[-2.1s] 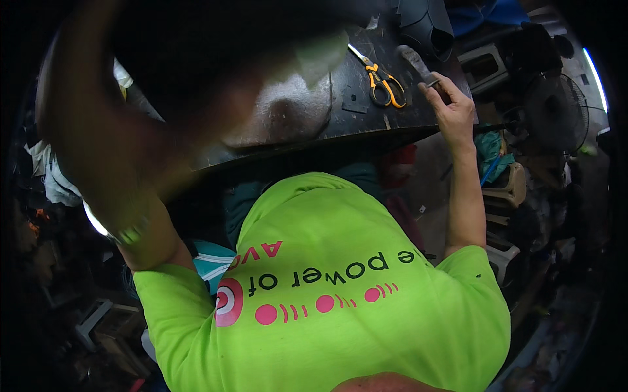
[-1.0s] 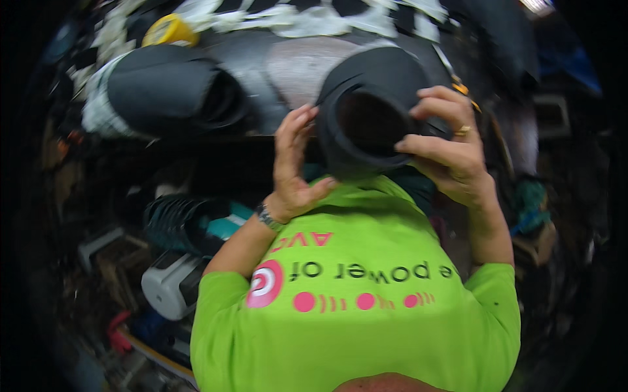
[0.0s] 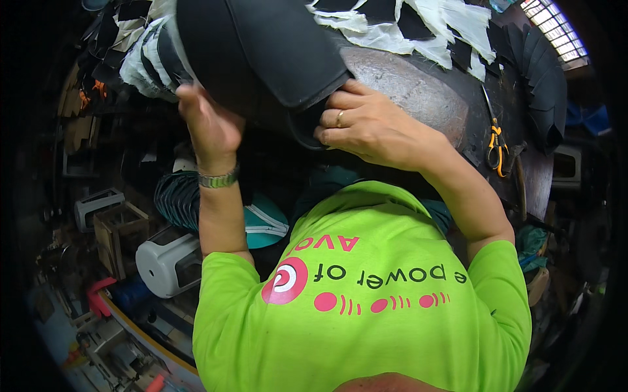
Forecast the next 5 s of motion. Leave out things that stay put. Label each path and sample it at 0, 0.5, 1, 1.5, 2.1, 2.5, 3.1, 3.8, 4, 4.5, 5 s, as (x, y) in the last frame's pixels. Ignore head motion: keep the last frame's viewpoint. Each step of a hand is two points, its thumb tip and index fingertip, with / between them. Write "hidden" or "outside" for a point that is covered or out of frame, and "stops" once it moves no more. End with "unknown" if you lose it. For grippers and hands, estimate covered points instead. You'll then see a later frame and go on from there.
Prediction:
black shoe upper: (263, 59) (234, 64) (226, 49) (255, 39) stops
black shoe upper with teal lining: hidden hidden hidden hidden (552, 119) (552, 119) (454, 152) (446, 116) (437, 108) (406, 115) (406, 115)
orange and black scissors: (495, 135) (495, 135) (495, 135) (495, 135) (495, 135) (495, 135) (495, 135) (495, 135) (495, 135) (491, 130) (534, 129)
left hand: (182, 87)/(223, 47) (199, 46)/(182, 64) (181, 47)/(147, 57) (202, 77)/(183, 62) (378, 173)/(387, 166) (387, 138)/(391, 132) (435, 126)/(442, 83) (380, 116)/(407, 114) (398, 135)/(400, 129) (418, 119)/(443, 115) (427, 119)/(434, 115)
right hand: (336, 147)/(330, 138) (298, 124)/(300, 57) (272, 104)/(271, 36) (537, 134)/(542, 137) (504, 107)/(509, 106) (535, 150)/(542, 147) (536, 106)/(519, 94) (420, 169)/(428, 149) (464, 144)/(473, 136) (494, 153)/(500, 134) (525, 144)/(528, 119)

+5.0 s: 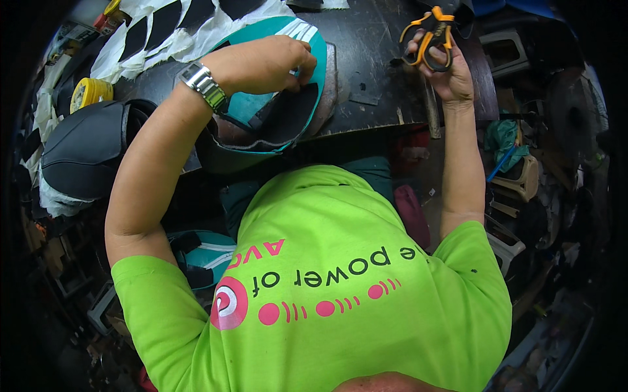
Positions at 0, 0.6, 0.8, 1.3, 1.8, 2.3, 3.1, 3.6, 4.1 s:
black shoe upper with teal lining: (263, 100) (269, 108) (266, 107) (268, 109) (268, 109) (265, 91) (260, 101) (246, 93) (233, 100)
orange and black scissors: (435, 27) (362, 110) (365, 109) (374, 117) (365, 117) (371, 135) (353, 146) (377, 74) (289, 66)
left hand: (293, 87)/(299, 78) (296, 95)/(298, 86) (301, 92)/(301, 85) (309, 84)/(308, 79) (310, 81)/(312, 77) (324, 149)/(340, 123) (194, 144)/(188, 131) (315, 142)/(314, 125) (273, 109)/(271, 93)
right hand: (430, 49)/(423, 19) (382, 137)/(376, 108) (382, 136)/(379, 106) (393, 155)/(386, 106) (378, 147)/(370, 117) (371, 156)/(370, 132) (359, 173)/(358, 151) (358, 109)/(365, 66) (290, 104)/(299, 55)

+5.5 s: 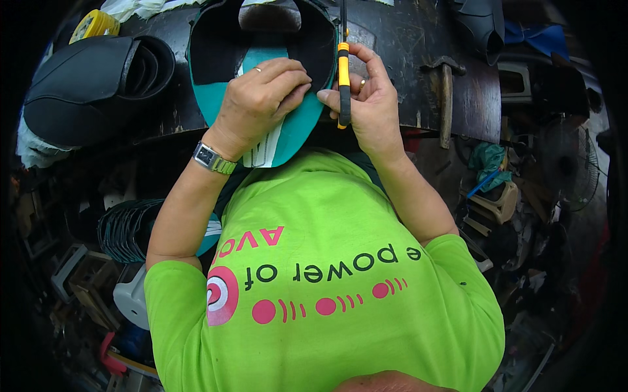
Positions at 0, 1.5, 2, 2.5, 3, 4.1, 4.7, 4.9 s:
black shoe upper with teal lining: (262, 67) (275, 77) (272, 80) (271, 80) (274, 79) (272, 77) (350, 50) (350, 50)
orange and black scissors: (343, 54) (394, 154) (377, 146) (371, 149) (370, 150) (400, 83) (424, 57) (412, 59)
left hand: (303, 86)/(303, 73) (296, 112)/(300, 104) (294, 117)/(298, 110) (294, 118)/(299, 113) (296, 116)/(299, 112) (228, 50)/(202, 18) outside outside
right hand: (318, 97)/(340, 49) (423, 176)/(387, 153) (411, 167)/(371, 150) (408, 165)/(365, 154) (389, 176)/(366, 150) (390, 115)/(403, 80) (416, 76)/(428, 54) (414, 79)/(422, 54)

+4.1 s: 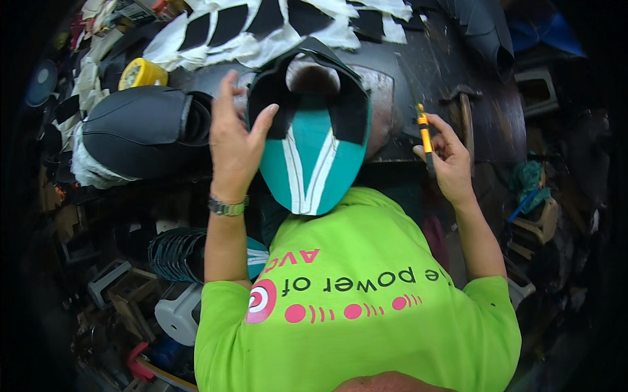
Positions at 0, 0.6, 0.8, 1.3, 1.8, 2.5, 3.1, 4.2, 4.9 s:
black shoe upper with teal lining: (309, 125) (376, 92) (376, 92) (367, 97) (359, 96) (359, 87) stops
orange and black scissors: (422, 120) (442, 89) (432, 93) (428, 122) (392, 151) (396, 162) (400, 162) (404, 154) (398, 149)
left hand: (268, 106)/(242, 78) (266, 13)/(261, 11) (211, 8)/(206, 9) (319, 103)/(340, 84) (318, 103)/(324, 95) (320, 103)/(327, 97) (322, 102)/(325, 92) (322, 116)/(325, 107) (323, 118)/(327, 109)
right hand: (416, 151)/(424, 117) (437, 109)/(446, 85) (437, 112)/(441, 86) (431, 157)/(428, 117) (394, 175)/(391, 150) (400, 189)/(396, 158) (416, 174)/(395, 167) (422, 161)/(401, 156) (410, 161)/(395, 152)

